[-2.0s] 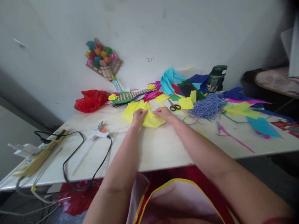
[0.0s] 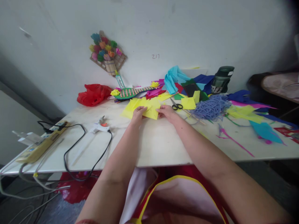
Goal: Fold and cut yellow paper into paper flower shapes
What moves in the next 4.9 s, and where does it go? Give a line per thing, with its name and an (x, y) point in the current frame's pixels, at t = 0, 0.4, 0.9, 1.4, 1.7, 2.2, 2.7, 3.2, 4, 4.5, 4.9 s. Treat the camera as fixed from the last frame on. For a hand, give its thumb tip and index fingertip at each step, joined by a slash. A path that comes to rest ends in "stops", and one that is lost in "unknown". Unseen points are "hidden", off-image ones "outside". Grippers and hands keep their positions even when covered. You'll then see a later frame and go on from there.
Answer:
folded yellow paper sheet: (151, 111) (151, 112) (154, 113) (155, 115) stops
left hand: (148, 107)/(146, 108) (149, 109)/(145, 111) (151, 111)/(147, 112) (152, 112)/(147, 113) (151, 112)/(148, 113) (149, 113)/(149, 109) (148, 112)/(150, 109) (148, 111)/(150, 110) (152, 112)/(150, 108) stops
right hand: (155, 110)/(158, 110) (156, 110)/(159, 111) (157, 111)/(160, 112) (157, 111)/(159, 111) (158, 111)/(158, 110) (158, 111)/(157, 109) (159, 111)/(157, 109) (159, 110)/(157, 110) (157, 110)/(156, 106) (159, 104)/(157, 107) (159, 110)/(158, 108)

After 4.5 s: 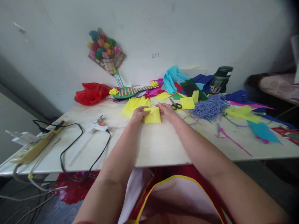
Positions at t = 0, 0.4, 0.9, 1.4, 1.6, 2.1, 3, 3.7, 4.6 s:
right hand: (158, 104)/(156, 106) (158, 109)/(157, 108) (157, 110)/(156, 106) (158, 108)/(155, 106) (158, 108)/(155, 106) (158, 105)/(156, 107) (157, 108)/(159, 110) (155, 109)/(157, 111) (154, 110)/(154, 112)

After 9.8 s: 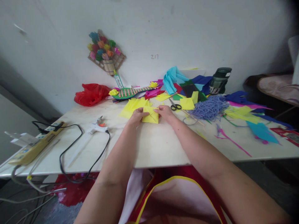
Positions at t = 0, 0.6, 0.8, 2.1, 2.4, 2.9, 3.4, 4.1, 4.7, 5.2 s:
left hand: (150, 114)/(150, 110) (151, 115)/(150, 110) (150, 114)/(150, 110) (151, 114)/(152, 110) (151, 114)/(151, 110) (150, 111)/(147, 103) (150, 115)/(150, 110) stops

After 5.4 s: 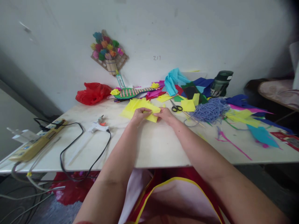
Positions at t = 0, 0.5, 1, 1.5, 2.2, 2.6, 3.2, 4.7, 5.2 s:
right hand: (152, 114)/(153, 112) (152, 114)/(153, 110) (152, 116)/(152, 112) (151, 117)/(151, 112) (158, 111)/(153, 103) (153, 116)/(148, 116) (149, 116)/(150, 116) (158, 104)/(158, 103) (154, 110)/(155, 111)

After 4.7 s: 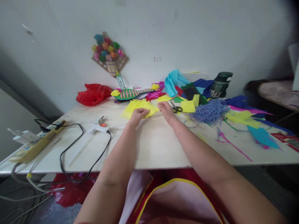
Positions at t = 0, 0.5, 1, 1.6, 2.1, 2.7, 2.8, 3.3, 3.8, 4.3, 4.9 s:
left hand: (150, 111)/(149, 114) (150, 111)/(149, 112) (150, 111)/(149, 112) (150, 111)/(150, 110) (152, 113)/(148, 102) (152, 114)/(148, 117) (152, 115)/(148, 117) (149, 112)/(146, 116) (151, 113)/(151, 114) stops
right hand: (158, 105)/(158, 104) (155, 111)/(155, 112) (154, 112)/(154, 112) (154, 112)/(156, 113) (153, 112)/(154, 112) (155, 110)/(156, 109) (155, 110)/(156, 109) (155, 109)/(156, 109) (155, 108)/(154, 113) (153, 112)/(154, 114) (152, 114)/(154, 116)

